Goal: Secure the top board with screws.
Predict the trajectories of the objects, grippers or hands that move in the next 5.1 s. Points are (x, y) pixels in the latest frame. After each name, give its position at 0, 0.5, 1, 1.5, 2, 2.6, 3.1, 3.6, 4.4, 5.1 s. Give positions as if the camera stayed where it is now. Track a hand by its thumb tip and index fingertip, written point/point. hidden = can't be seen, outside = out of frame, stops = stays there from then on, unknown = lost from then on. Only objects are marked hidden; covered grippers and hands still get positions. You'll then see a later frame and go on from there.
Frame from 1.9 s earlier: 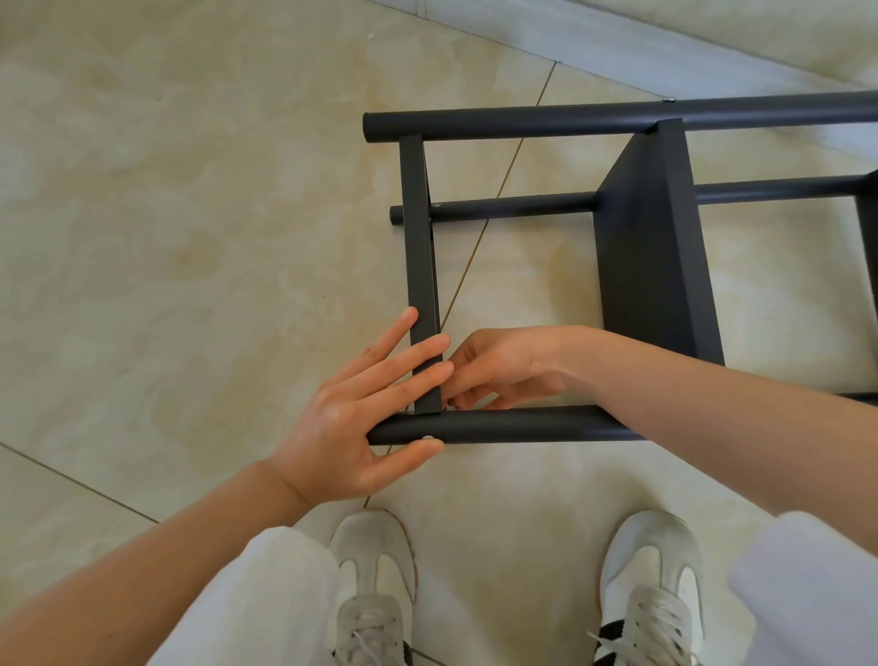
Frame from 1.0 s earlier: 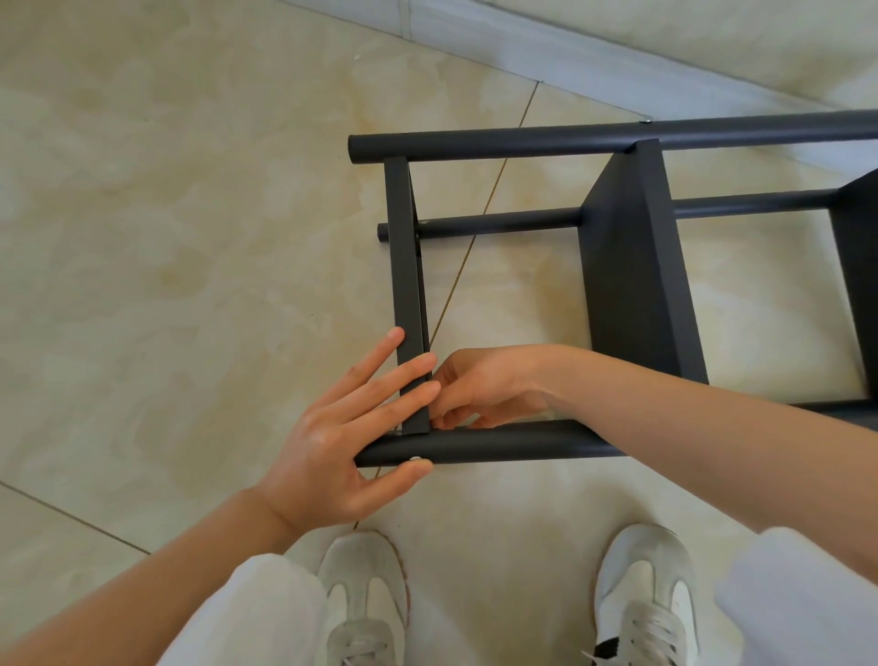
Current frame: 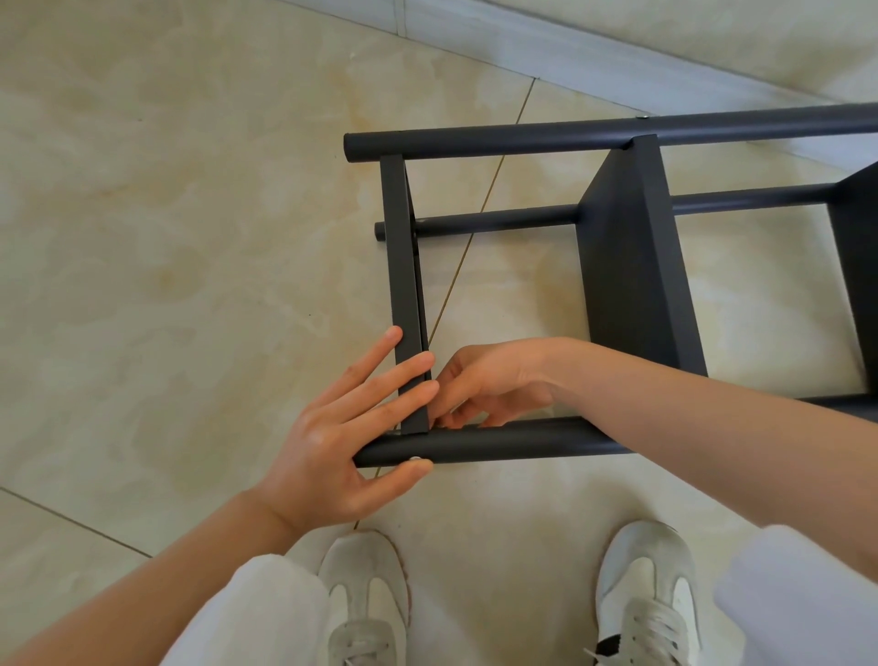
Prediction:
black three-tier shelf rack: (637, 275) (636, 275) (635, 274) (636, 274) (636, 275) (638, 275) (641, 274) (647, 281) (674, 265) outside
left hand: (434, 438)/(431, 370) (434, 438)/(431, 374) (436, 436)/(430, 374) (434, 437)/(430, 374) (435, 437)/(429, 374) (434, 440)/(429, 374) (432, 445)/(430, 372) (433, 448)/(383, 361) (454, 403)/(416, 342) unknown
right hand: (419, 420)/(418, 431) (417, 418)/(410, 431) (421, 416)/(417, 429) (418, 416)/(421, 430) (418, 416)/(416, 431) (419, 420)/(412, 430) (433, 416)/(419, 425) (501, 437)/(461, 423) (513, 403)/(490, 392) outside

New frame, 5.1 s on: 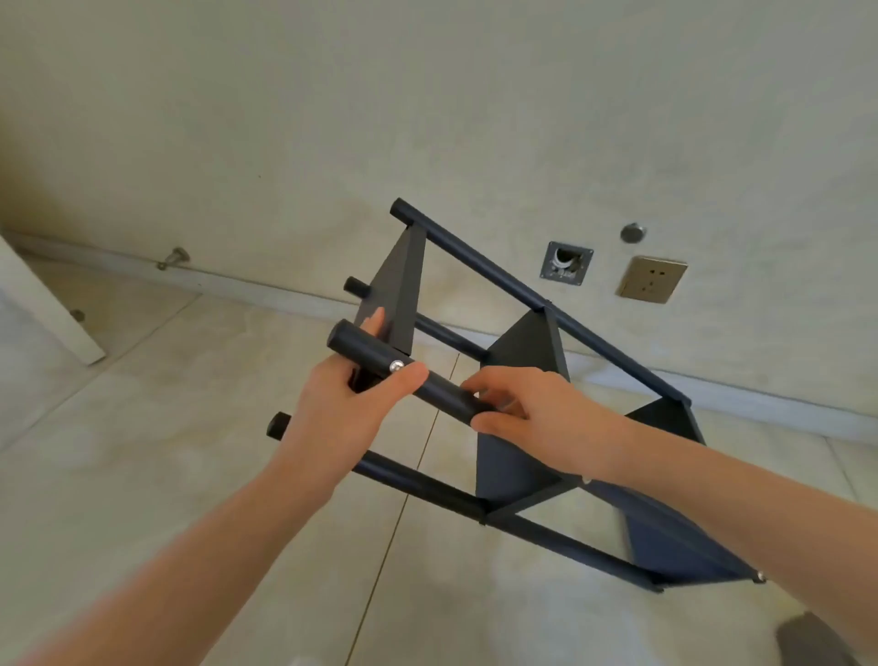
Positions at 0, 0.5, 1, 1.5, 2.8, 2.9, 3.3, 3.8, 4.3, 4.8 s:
black three-tier shelf rack: (521, 405) (541, 403) (626, 507) (646, 546) (691, 536) (694, 536) (716, 568) (777, 635) (747, 597) (814, 650)
left hand: (417, 364)/(373, 303) (530, 280)/(497, 129) (606, 379)/(589, 303) (495, 357)/(526, 284) (464, 291)/(458, 216) (458, 288)/(446, 217) (515, 337)/(487, 378) outside outside outside
right hand: (467, 416)/(450, 392) (501, 389)/(494, 350) (516, 505)/(524, 456) (690, 329)/(699, 311) outside outside outside outside outside outside

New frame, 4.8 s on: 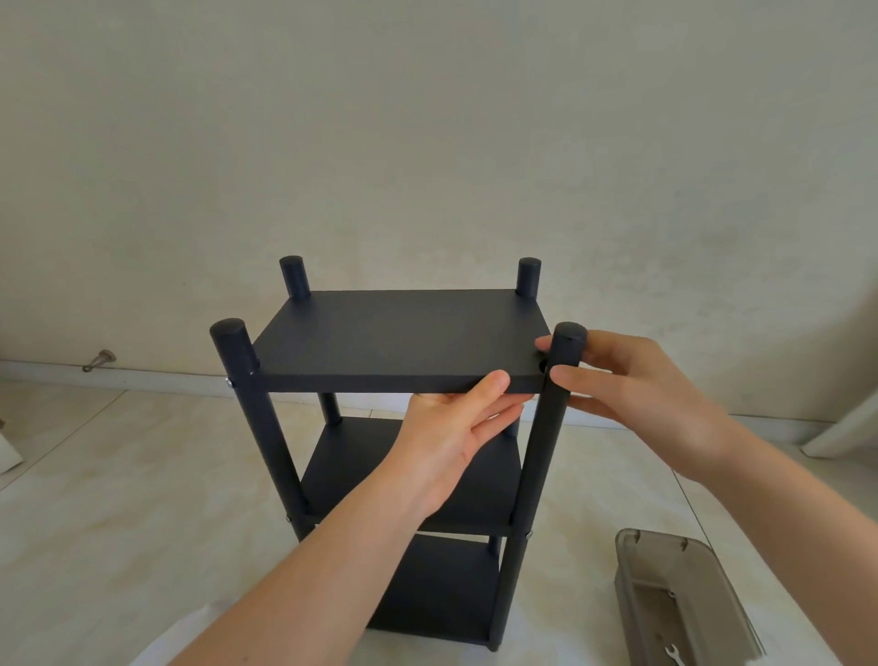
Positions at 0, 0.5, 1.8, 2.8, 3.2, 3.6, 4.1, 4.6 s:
black three-tier shelf rack: (418, 470) (427, 466) (464, 464) (439, 464) (449, 468) (452, 469) (444, 472) (443, 473)
left hand: (506, 374)/(510, 360) (484, 373)/(501, 362) (368, 348)/(394, 356) (366, 356)/(333, 337) (470, 400)/(462, 401) (469, 376)/(490, 373) (437, 361)/(458, 378) (458, 358)/(479, 370)
right hand: (554, 372)/(535, 342) (549, 375)/(540, 326) (526, 366)/(551, 332) (475, 414)/(499, 364) (505, 392)/(502, 356) (490, 374)/(487, 331) (482, 365)/(481, 344) (485, 369)/(487, 346)

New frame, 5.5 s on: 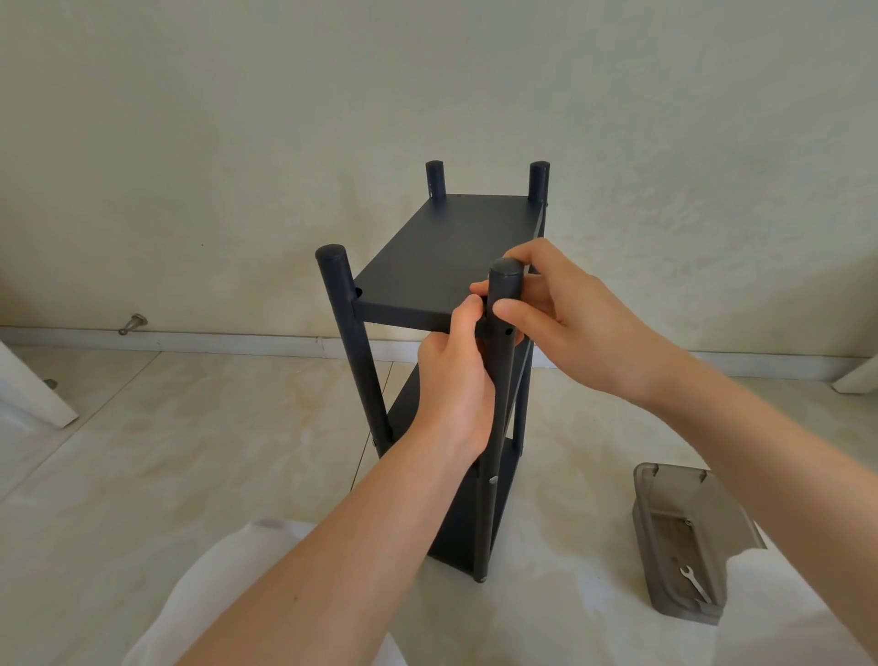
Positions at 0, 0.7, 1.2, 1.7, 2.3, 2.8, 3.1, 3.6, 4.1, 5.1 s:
black three-tier shelf rack: (456, 401) (475, 391) (489, 384) (489, 383) (488, 387) (488, 390) (492, 385) (488, 382) (475, 386) (465, 390)
translucent gray plastic box: (689, 541) (689, 541) (705, 538) (702, 539) (583, 559) (562, 588) stops
left hand: (476, 293)/(489, 310) (486, 309)/(506, 314) (488, 326)/(494, 311) (486, 325)/(495, 309) (489, 326)/(497, 310) (486, 326)/(497, 309) (484, 327)/(495, 311) (483, 331)/(497, 315) (491, 332)/(504, 319) (489, 323)/(507, 319)
right hand: (496, 299)/(497, 280) (582, 372)/(574, 369) (642, 519)/(656, 529) (657, 567)/(668, 539) (532, 604)/(542, 566) (541, 605)/(554, 606) (546, 647)/(549, 640) (541, 640)/(529, 627) (544, 612)/(538, 607) (534, 367)/(540, 357)

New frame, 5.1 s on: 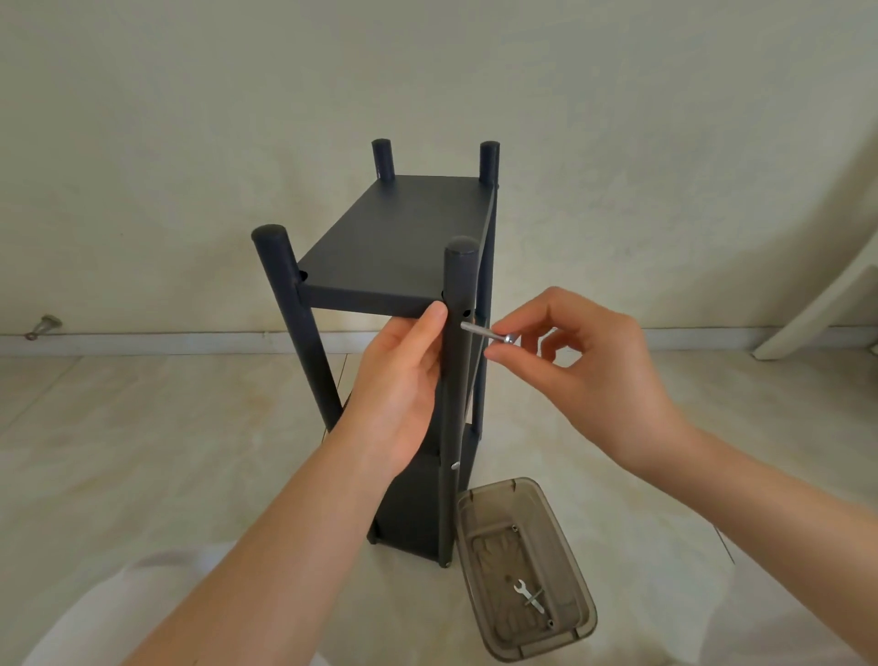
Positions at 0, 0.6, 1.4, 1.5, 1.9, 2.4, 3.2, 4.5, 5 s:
silver screw: (488, 334) (484, 323) (479, 319) (477, 319) (475, 318) (473, 317) (466, 317) (463, 310) hidden
left hand: (440, 306)/(458, 301) (439, 303)/(454, 295) (440, 300)/(456, 289) (441, 301)/(457, 290) (441, 301)/(460, 294) (439, 300)/(460, 296) (437, 303)/(454, 296) (464, 315)/(443, 294) (457, 314)/(443, 307)
right hand: (487, 349)/(493, 338) (479, 337)/(492, 326) (462, 332)/(491, 328) (462, 328)/(489, 328) (454, 321)/(477, 321) (455, 321)/(477, 321) (464, 320)/(470, 317) (463, 315)/(456, 274) (510, 451)/(506, 452)

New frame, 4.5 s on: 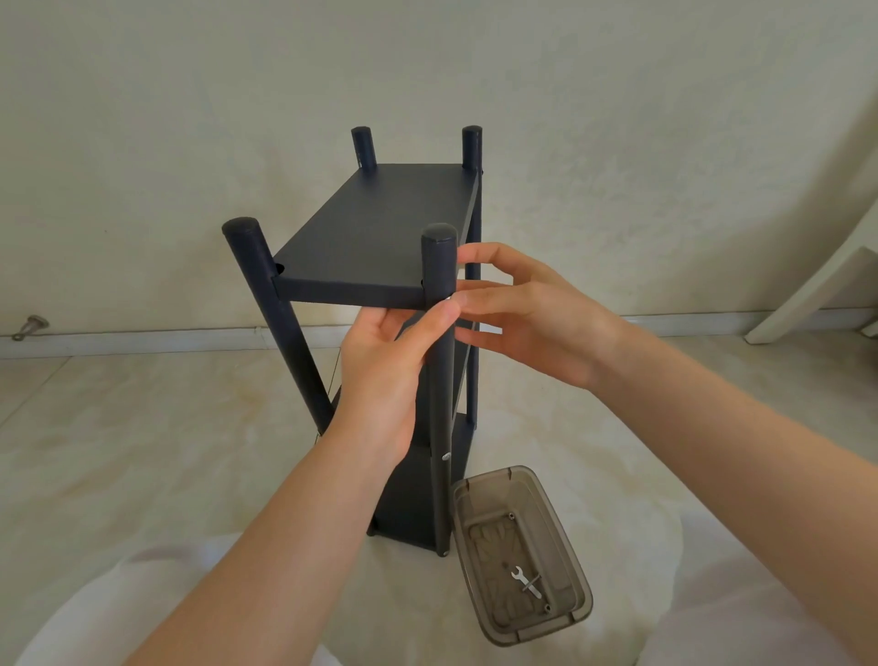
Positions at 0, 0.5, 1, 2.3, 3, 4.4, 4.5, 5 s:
black three-tier shelf rack: (407, 368) (410, 366) (434, 358) (438, 350) (411, 370) (373, 387) (361, 387) (301, 391)
left hand: (451, 302)/(430, 282) (444, 301)/(430, 295) (450, 298)/(441, 306) (458, 307)/(441, 294) (464, 322)/(449, 321) (386, 309)/(357, 269) (359, 300)/(338, 264) (239, 283)/(249, 273)
right hand: (451, 302)/(443, 262) (504, 440)/(500, 441) (519, 563)/(520, 564) (512, 538)/(514, 546) (464, 377)/(453, 400) (415, 394)/(409, 398) (401, 384)/(397, 391) (346, 359)/(351, 374)

